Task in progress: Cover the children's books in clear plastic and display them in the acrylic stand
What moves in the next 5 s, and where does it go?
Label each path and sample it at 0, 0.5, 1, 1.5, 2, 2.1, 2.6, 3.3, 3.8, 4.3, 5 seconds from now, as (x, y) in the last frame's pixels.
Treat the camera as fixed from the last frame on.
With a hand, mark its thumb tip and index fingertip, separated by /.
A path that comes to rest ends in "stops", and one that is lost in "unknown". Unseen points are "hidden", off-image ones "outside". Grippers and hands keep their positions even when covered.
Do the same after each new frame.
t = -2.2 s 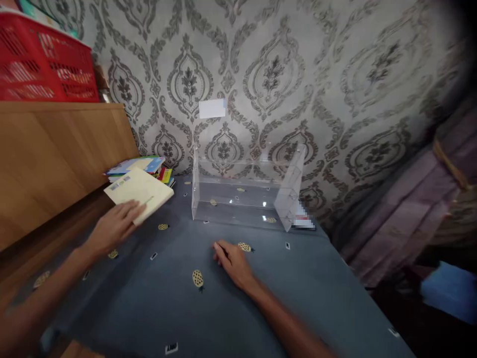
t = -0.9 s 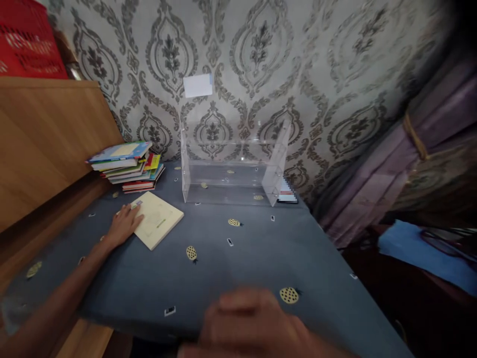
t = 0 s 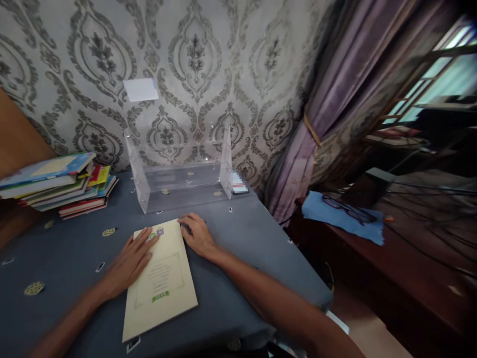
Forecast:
cream and green children's book: (160, 273) (189, 256) (190, 261) (190, 256) (193, 248) (193, 249) (192, 250) (192, 251) (193, 248) stops
left hand: (148, 254)/(159, 237) (176, 237)/(182, 226) (170, 237)/(177, 225) (172, 234)/(175, 226) (177, 225)/(180, 221) (177, 226)/(180, 222) (175, 227)/(178, 220) stops
right hand: (183, 227)/(176, 223) (200, 212)/(194, 209) (200, 215)/(194, 213) (199, 215)/(192, 210) (192, 220)/(185, 216) (187, 227)/(177, 223) (193, 220)/(193, 216) (195, 220)/(192, 213) (195, 220)/(193, 215) (195, 219)/(192, 215) (193, 221)/(190, 211)

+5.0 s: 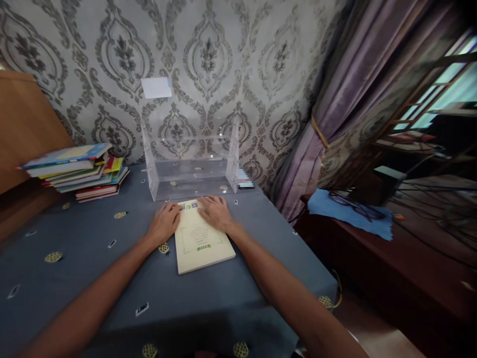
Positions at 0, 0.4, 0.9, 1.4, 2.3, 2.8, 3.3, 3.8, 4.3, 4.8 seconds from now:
cream and green children's book: (200, 234) (200, 233) (200, 234) (200, 232) (202, 234) (202, 233) (199, 231) (193, 225) stops
left hand: (178, 213)/(183, 210) (178, 213)/(183, 210) (179, 213)/(184, 211) (178, 214)/(183, 211) (180, 214)/(188, 209) (188, 211)/(193, 210) (215, 237)/(222, 230) (211, 261)/(217, 236) (209, 261)/(215, 236) (209, 258)/(210, 240)
right hand: (200, 209)/(197, 201) (208, 204)/(204, 199) (210, 200)/(207, 200) (209, 200)/(208, 203) (212, 198)/(210, 204) (213, 198)/(212, 207) (213, 199)/(211, 206) (209, 204)/(204, 207) (208, 206)/(201, 204) (218, 231)/(209, 230)

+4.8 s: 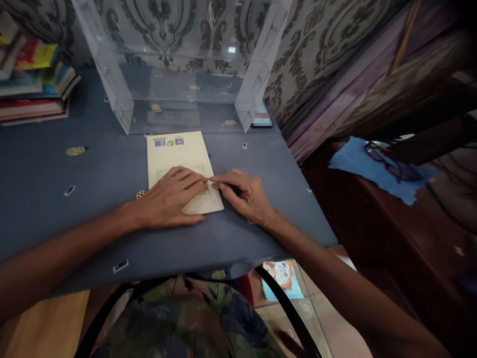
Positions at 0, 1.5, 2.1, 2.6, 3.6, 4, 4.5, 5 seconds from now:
cream and green children's book: (183, 173) (179, 175) (180, 176) (158, 176) (160, 174) stops
left hand: (204, 214)/(207, 193) (192, 190)/(204, 193) (191, 179)/(198, 172) (203, 179)/(197, 166) (201, 168)/(195, 167) (200, 166)/(195, 166) (198, 168)/(196, 167) (201, 172)/(197, 166)
right hand: (219, 185)/(207, 183) (185, 236)/(170, 232) (213, 214)/(202, 209) (151, 272)/(146, 261) (224, 140)/(211, 144) (229, 136)/(210, 141) (229, 138)/(210, 144) (217, 147)/(212, 163)

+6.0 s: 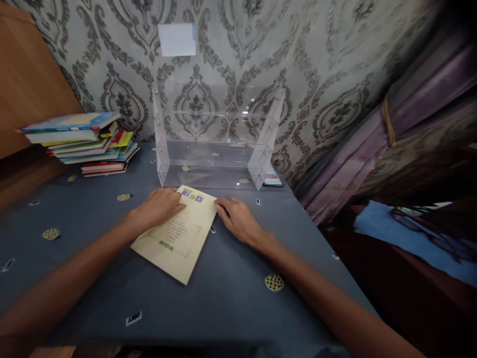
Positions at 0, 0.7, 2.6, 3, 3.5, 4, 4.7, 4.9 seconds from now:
cream and green children's book: (177, 230) (187, 219) (190, 220) (192, 223) (188, 226) (190, 222) (188, 220) (186, 220)
left hand: (183, 203)/(176, 207) (200, 231)/(196, 225) (198, 257)/(201, 242) (202, 236)/(206, 232) (188, 209)/(197, 200) (189, 204)/(197, 197) stops
right hand: (216, 205)/(213, 209) (207, 198)/(204, 196) (224, 256)/(211, 252) (222, 260)/(212, 259) (217, 261)/(210, 256) (227, 257)/(216, 257) (223, 253)/(214, 256) (219, 267)/(210, 265)

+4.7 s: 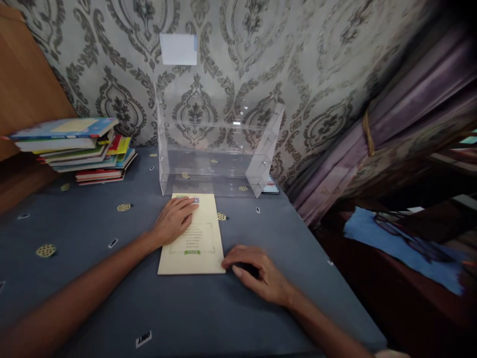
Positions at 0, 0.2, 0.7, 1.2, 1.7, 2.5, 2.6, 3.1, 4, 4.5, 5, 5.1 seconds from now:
cream and green children's book: (193, 233) (191, 233) (192, 232) (190, 232) (191, 232) (190, 246) (190, 251) (192, 252) (184, 218) stops
left hand: (190, 214)/(199, 207) (190, 214)/(196, 207) (189, 214)/(197, 207) (188, 213)/(197, 207) (188, 213)/(196, 207) (186, 229)/(188, 221) (185, 248)/(186, 231) (176, 306)/(198, 250) (204, 242)/(190, 220) (214, 215)/(213, 209) (213, 217)/(213, 212) (216, 227)/(215, 216)
right hand: (232, 268)/(222, 270) (229, 281)/(219, 280) (220, 245)/(211, 245) (211, 207)/(206, 200) (211, 210)/(206, 204) (211, 228)/(199, 221) (210, 228)/(198, 220) (216, 219)/(207, 211) (221, 215)/(212, 208) (224, 213)/(214, 205) (228, 237)/(218, 236) (228, 236)/(219, 236)

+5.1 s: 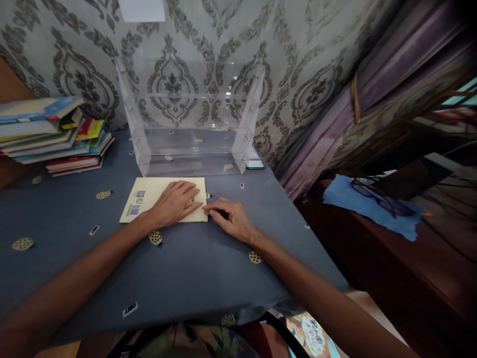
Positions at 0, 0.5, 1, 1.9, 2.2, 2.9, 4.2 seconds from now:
cream and green children's book: (165, 199) (165, 199) (168, 197) (167, 204) (177, 213) (179, 228) (179, 229)
left hand: (199, 204)/(199, 194) (191, 222)/(196, 205) (179, 221)/(190, 205) (164, 224)/(184, 218) (179, 220)/(188, 216) (161, 203)/(161, 199) (184, 198)/(191, 193)
right hand: (209, 211)/(201, 212) (209, 211)/(201, 212) (209, 213)/(201, 212) (211, 205)/(202, 211) (221, 195)/(205, 206) (221, 189)/(214, 189) (207, 198)/(200, 192)

